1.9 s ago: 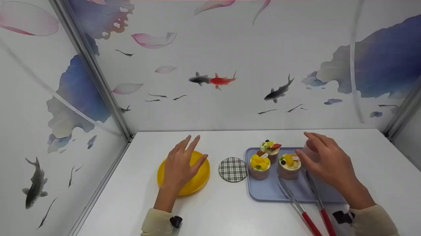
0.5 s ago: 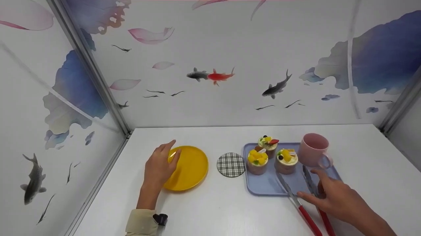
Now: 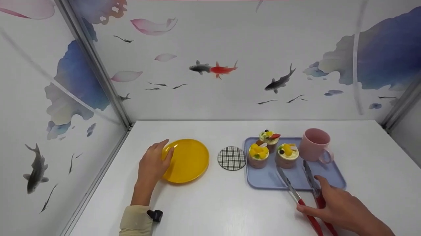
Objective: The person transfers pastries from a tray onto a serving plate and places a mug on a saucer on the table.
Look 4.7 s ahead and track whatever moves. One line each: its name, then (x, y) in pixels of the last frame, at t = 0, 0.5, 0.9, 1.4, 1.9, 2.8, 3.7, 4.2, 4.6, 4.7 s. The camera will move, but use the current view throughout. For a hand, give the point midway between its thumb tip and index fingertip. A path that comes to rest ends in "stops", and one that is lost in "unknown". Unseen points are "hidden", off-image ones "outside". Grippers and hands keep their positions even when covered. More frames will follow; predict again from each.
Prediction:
red-handled metal tongs: (308, 198) (308, 199) (309, 196) (311, 191) (313, 185) (312, 173) (309, 170) (308, 169) (305, 166) (305, 166)
left hand: (175, 146) (173, 151) (170, 153) (167, 157) stops
right hand: (311, 193) (309, 195) (309, 193) (312, 192) (316, 189) (315, 177) (312, 174) (311, 175) (308, 173) (308, 172)

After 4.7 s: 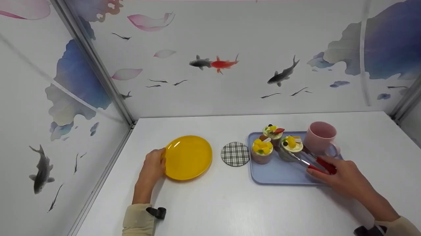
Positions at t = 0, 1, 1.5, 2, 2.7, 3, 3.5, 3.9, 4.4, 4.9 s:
red-handled metal tongs: (310, 161) (311, 159) (312, 157) (312, 156) (312, 154) (311, 153) (305, 150) (294, 150) (283, 152) (275, 154)
small cream cake with blueberry and mango: (291, 147) (292, 145) (293, 142) (294, 141) (294, 137) (293, 136) (286, 132) (275, 133) (264, 136) (256, 139)
right hand: (313, 167) (314, 166) (317, 163) (318, 162) (318, 159) (316, 159) (310, 156) (298, 156) (287, 158) (280, 158)

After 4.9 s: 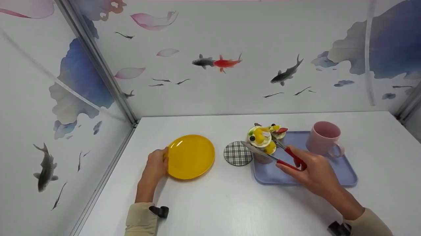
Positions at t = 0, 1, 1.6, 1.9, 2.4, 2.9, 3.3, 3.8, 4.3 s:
red-handled metal tongs: (278, 154) (261, 156) (249, 158) (245, 159) (237, 160) (230, 161) (226, 161) (222, 161) (221, 162)
small cream cake with blueberry and mango: (259, 139) (241, 143) (230, 146) (225, 147) (218, 149) (211, 151) (208, 151) (204, 152) (197, 154)
right hand: (283, 158) (266, 160) (255, 161) (251, 161) (243, 163) (235, 164) (231, 164) (227, 164) (226, 167)

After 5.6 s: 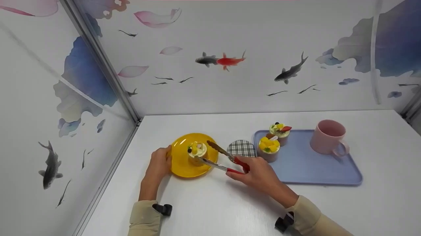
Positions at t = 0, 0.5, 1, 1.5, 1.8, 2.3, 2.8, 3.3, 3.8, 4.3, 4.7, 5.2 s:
red-handled metal tongs: (226, 162) (232, 161) (236, 158) (246, 156) (249, 156) (260, 157) (281, 153) (292, 154) (289, 158) (291, 159) stops
right hand: (233, 169) (239, 168) (242, 163) (251, 160) (255, 159) (267, 162) (287, 158) (297, 159) (295, 162) (295, 164) (295, 167) (296, 169)

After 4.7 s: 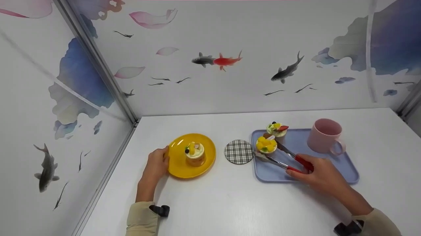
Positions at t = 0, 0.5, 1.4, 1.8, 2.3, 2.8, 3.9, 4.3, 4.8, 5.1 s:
red-handled metal tongs: (287, 160) (286, 160) (287, 159) (285, 159) (284, 159) (278, 160) (267, 158) (265, 157) (258, 157) (253, 157)
small cake with yellow fruit and chocolate: (266, 148) (266, 148) (266, 147) (265, 145) (263, 146) (257, 148) (242, 152) (240, 151) (232, 150) (228, 151)
right hand: (292, 166) (293, 168) (293, 165) (293, 166) (290, 165) (284, 165) (271, 164) (270, 164) (263, 163) (259, 164)

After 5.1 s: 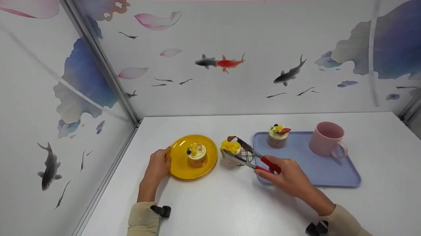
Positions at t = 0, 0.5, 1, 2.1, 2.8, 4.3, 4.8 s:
red-handled metal tongs: (255, 159) (248, 159) (241, 160) (235, 168) (233, 164) (240, 162) (246, 161)
small cream cake with blueberry and mango: (197, 155) (197, 155) (197, 155) (194, 154) (191, 153) (181, 153) (181, 153)
small cake with yellow fruit and chocolate: (230, 152) (223, 151) (217, 152) (211, 157) (210, 152) (200, 147) (200, 147)
right hand: (260, 166) (253, 165) (246, 166) (241, 174) (239, 171) (247, 172) (252, 167)

